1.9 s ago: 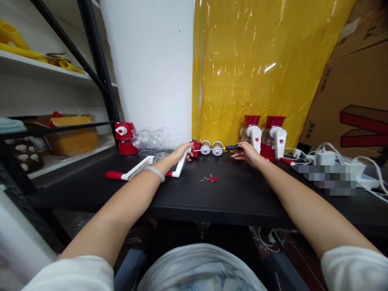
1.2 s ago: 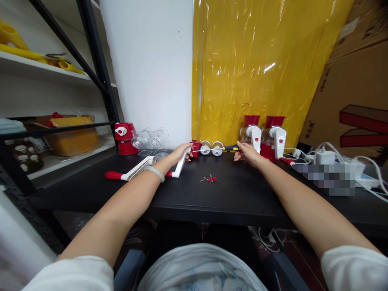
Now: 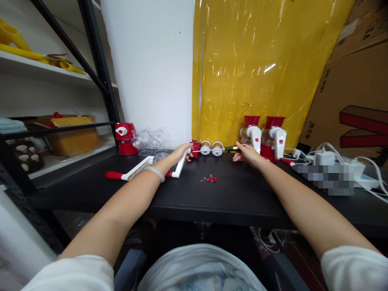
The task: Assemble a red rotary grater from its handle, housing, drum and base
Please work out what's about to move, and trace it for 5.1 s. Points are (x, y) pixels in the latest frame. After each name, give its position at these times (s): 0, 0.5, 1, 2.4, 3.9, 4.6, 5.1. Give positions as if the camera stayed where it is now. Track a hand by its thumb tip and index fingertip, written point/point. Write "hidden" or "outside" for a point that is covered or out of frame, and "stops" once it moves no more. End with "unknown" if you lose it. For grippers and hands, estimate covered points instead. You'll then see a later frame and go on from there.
right hand: (236, 143)/(236, 149) (236, 145)/(235, 148) (237, 143)/(238, 145) (233, 146)/(235, 150) (233, 144)/(236, 152) (232, 150)/(236, 147) (235, 144)/(238, 154)

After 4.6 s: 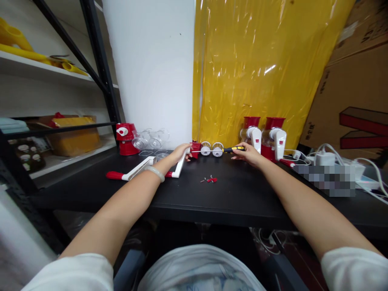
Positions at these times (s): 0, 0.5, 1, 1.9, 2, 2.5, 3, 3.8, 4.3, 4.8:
right hand: (232, 150)/(236, 148) (235, 145)/(238, 154) (234, 149)/(238, 144) (235, 142)/(237, 150) (235, 142)/(237, 148) (234, 146)/(239, 144) (234, 144)/(237, 149) (233, 149)/(237, 146) (233, 145)/(237, 150) (234, 144)/(238, 147)

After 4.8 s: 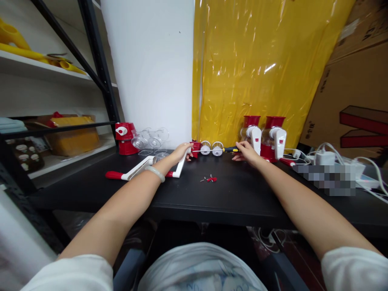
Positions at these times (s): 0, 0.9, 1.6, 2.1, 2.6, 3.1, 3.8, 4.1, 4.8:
right hand: (234, 143)/(238, 146) (233, 143)/(238, 150) (231, 149)/(236, 146) (233, 144)/(237, 154) (232, 147)/(236, 147) (232, 147)/(236, 149) (232, 149)/(238, 145) (232, 152)/(234, 149) (236, 142)/(239, 152)

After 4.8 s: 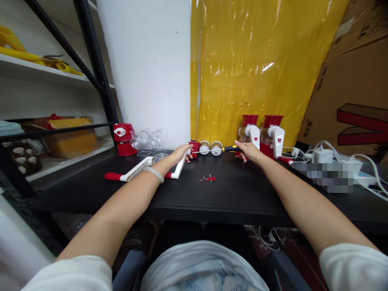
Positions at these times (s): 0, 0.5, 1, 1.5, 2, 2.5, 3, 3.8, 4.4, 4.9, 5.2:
black and yellow screwdriver: (226, 149) (225, 147) (223, 148) (225, 149) (225, 148) (225, 147) (225, 146) (234, 142) (234, 144) (235, 144) (234, 149)
right hand: (234, 141)/(238, 151) (233, 143)/(237, 143) (232, 145)/(234, 149) (233, 142)/(235, 148) (233, 142)/(236, 147) (235, 144)/(238, 143) (233, 142)/(237, 143) (250, 129)/(248, 136) (251, 129)/(249, 136) (252, 129)/(250, 135) (249, 131)/(249, 138)

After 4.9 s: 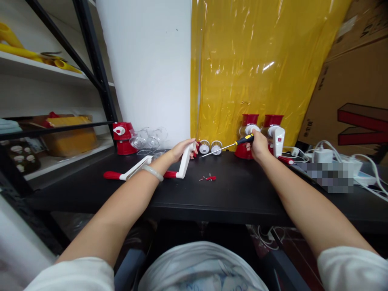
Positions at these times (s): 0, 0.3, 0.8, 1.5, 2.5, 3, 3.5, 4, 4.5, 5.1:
black and yellow screwdriver: (235, 143) (234, 148) (232, 151) (234, 147) stops
white crank handle with red grip: (185, 162) (186, 164) (185, 170) (186, 173) stops
left hand: (196, 139)/(198, 146) (200, 143)/(200, 150) (200, 154)/(194, 159) (199, 158)/(203, 157) (205, 165)/(202, 164) stops
right hand: (252, 128)/(250, 134) (249, 130)/(249, 137) (245, 132)/(244, 140) (250, 128)/(248, 137) stops

